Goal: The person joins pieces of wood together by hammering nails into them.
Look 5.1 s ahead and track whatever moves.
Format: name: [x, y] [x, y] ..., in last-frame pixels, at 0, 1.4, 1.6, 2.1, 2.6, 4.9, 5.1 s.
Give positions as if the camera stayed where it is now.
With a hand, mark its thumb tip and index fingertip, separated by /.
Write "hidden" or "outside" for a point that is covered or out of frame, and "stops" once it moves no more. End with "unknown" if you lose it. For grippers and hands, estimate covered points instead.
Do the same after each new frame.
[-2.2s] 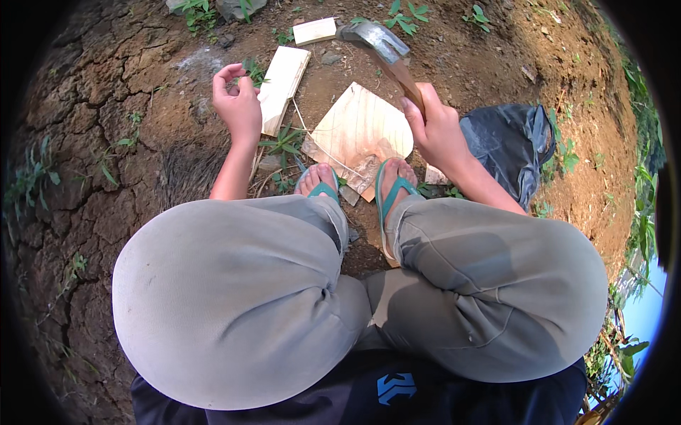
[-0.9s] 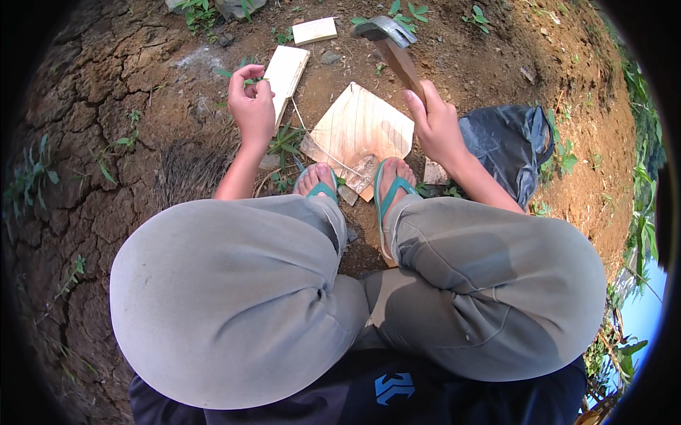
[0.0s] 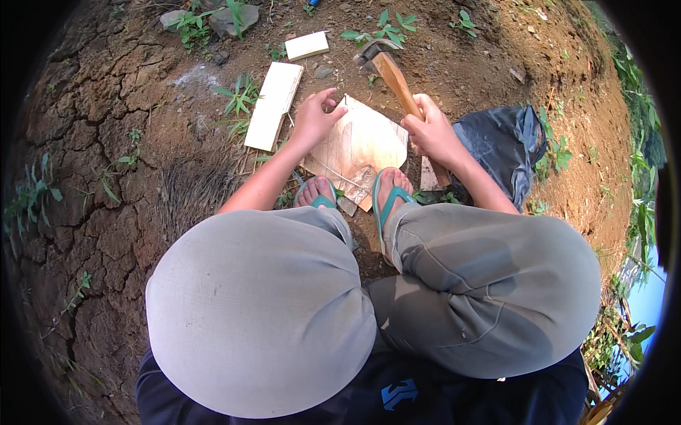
claw hammer with wooden handle: [396, 85] [378, 108] [381, 101] [379, 119] [390, 105] [384, 105] [378, 109]
right hand: [401, 112]/[402, 108] [397, 141]/[404, 131] [401, 137]/[408, 127] [401, 144]/[408, 135] stops

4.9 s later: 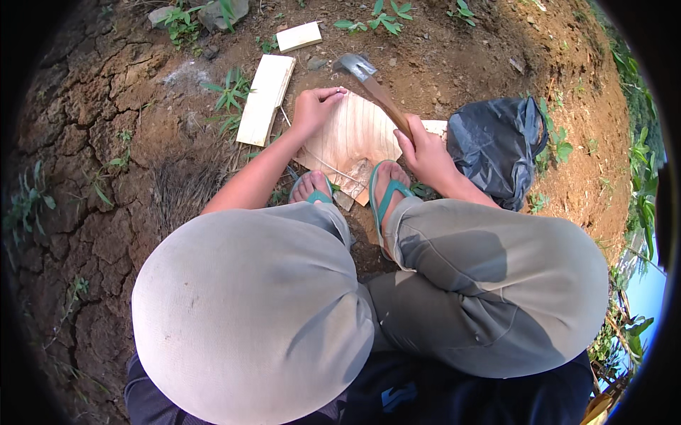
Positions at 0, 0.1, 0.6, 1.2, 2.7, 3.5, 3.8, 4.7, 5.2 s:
claw hammer with wooden handle: [381, 96] [375, 100] [378, 106] [381, 106] [379, 104] [374, 109] [379, 103] stops

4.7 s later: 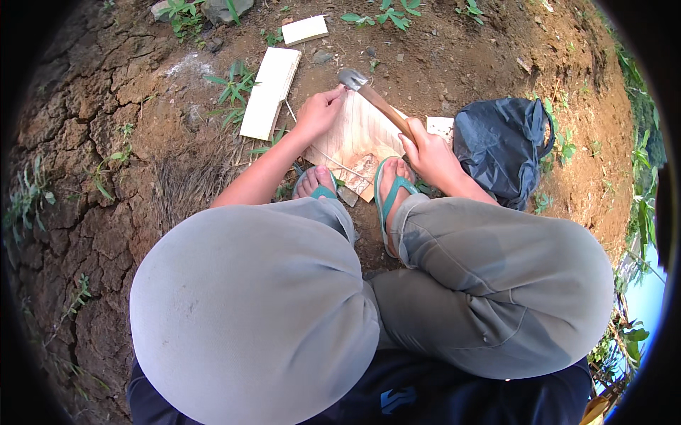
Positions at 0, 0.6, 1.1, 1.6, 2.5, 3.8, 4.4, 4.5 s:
claw hammer with wooden handle: [381, 105] [383, 100] [388, 90] [378, 97] [395, 75] [395, 63] [392, 72] [405, 95]
left hand: [338, 97]/[343, 89] [340, 98]/[344, 89] [340, 98]/[344, 89] [339, 99]/[343, 89] [250, 78]/[257, 68] [249, 87]/[257, 69] [262, 87]/[277, 79] [260, 86]/[275, 77]
right hand: [401, 139]/[408, 126] [403, 134]/[409, 122] [402, 132]/[408, 119] [400, 132]/[407, 121] [408, 125]/[414, 106] [410, 107]/[418, 104] [406, 117]/[413, 109] [403, 125]/[413, 117]

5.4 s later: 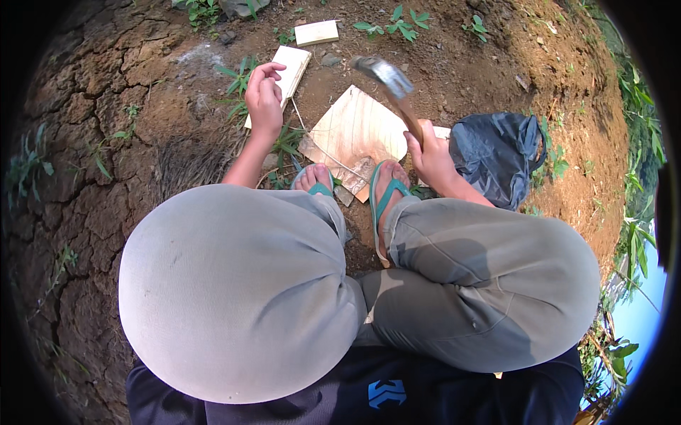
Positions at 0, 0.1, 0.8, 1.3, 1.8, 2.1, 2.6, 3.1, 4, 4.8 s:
claw hammer with wooden handle: [402, 105] [375, 116] [387, 82] [405, 64] [398, 76] [385, 89] [379, 94] [391, 90] [388, 94] [380, 86]
left hand: [267, 80]/[281, 69] [264, 78]/[278, 67] [278, 85]/[287, 74] [274, 79]/[284, 67] [278, 81]/[288, 71] [277, 78]/[289, 69] [274, 82]/[289, 79] [266, 83]/[280, 73] [267, 76]/[275, 65] [259, 73]/[264, 60]
right hand: [405, 132]/[413, 122] [394, 141]/[403, 136] [403, 117]/[409, 114] [411, 106]/[418, 105] [404, 119]/[412, 113] [397, 120]/[407, 120] [398, 126]/[406, 121] [401, 124]/[408, 122] [401, 124]/[411, 125] [395, 120]/[404, 119]

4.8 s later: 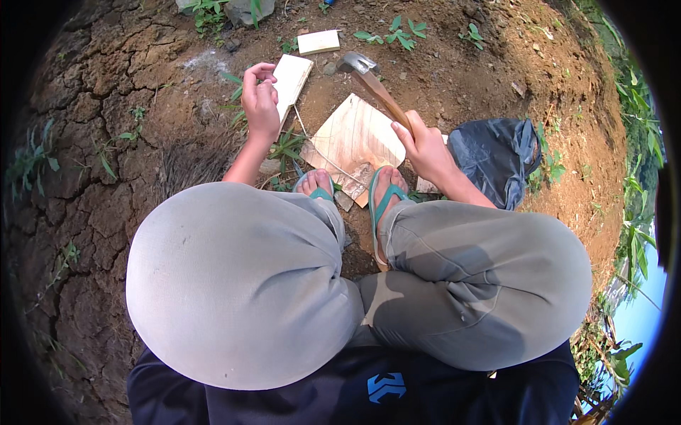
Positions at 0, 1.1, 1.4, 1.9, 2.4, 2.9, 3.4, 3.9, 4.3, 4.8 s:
claw hammer with wooden handle: [383, 96] [401, 100] [389, 116] [377, 117] [388, 121] [411, 107] [421, 105] [450, 88] [455, 101] [449, 89]
pentagonal wooden board: [354, 145] [354, 145] [354, 145] [354, 145] [354, 145] [360, 143] [373, 153] [377, 131] [396, 152] [389, 144]
left hand: [268, 79]/[273, 67] [283, 84]/[287, 74] [282, 82]/[285, 72] [279, 77]/[281, 67] [268, 82]/[269, 74] [335, 136]/[324, 118] [366, 144]/[349, 121] [381, 130]/[371, 107] [400, 150]/[407, 129] [278, 104]/[267, 92]
right hand: [397, 129]/[405, 128] [411, 131]/[418, 132] [403, 139]/[409, 140] [395, 140]/[405, 140] [401, 144]/[412, 145] [411, 140]/[421, 140] [412, 131]/[419, 134] [431, 112]/[441, 120] [419, 123]/[440, 127] [406, 118]/[427, 107]

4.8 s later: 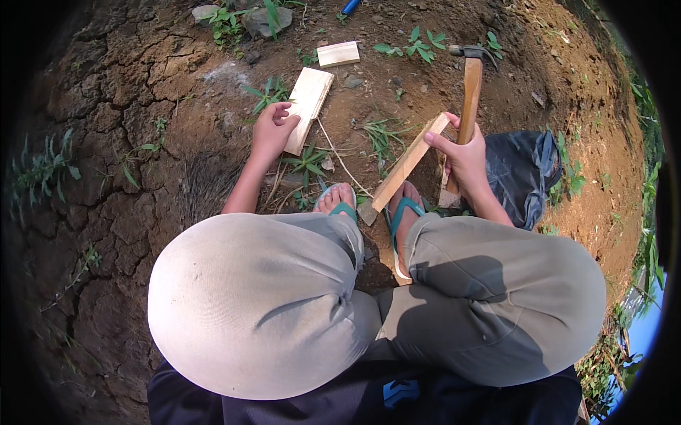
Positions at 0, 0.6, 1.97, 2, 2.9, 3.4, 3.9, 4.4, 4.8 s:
claw hammer with wooden handle: [469, 103] [470, 101] [378, 23] [370, 31] [369, 16] [367, 41] [354, 68] [374, 77] [347, 69]
pentagonal wooden board: [411, 160] [412, 161] [362, 95] [357, 93] [374, 84] stops
long rectangular wooden plank: [305, 108] [314, 110] [204, 74] [204, 73] [342, 79] [352, 94] [340, 90] [318, 95] [340, 86]
left hand: [300, 117]/[289, 105] [310, 135]/[289, 99] [209, 86]/[188, 82] [211, 85]/[189, 81] [332, 94]/[326, 77] [309, 107]/[307, 92] [363, 137]/[325, 103] [312, 118]/[289, 96] [335, 120]/[313, 91]
right hand: [427, 134]/[448, 121] [429, 138]/[448, 122] [389, 113]/[398, 69] [387, 120]/[397, 78] [353, 80]/[372, 49] [346, 91]/[369, 71] [335, 110]/[352, 96] [366, 116]/[368, 98] [327, 116]/[349, 92]

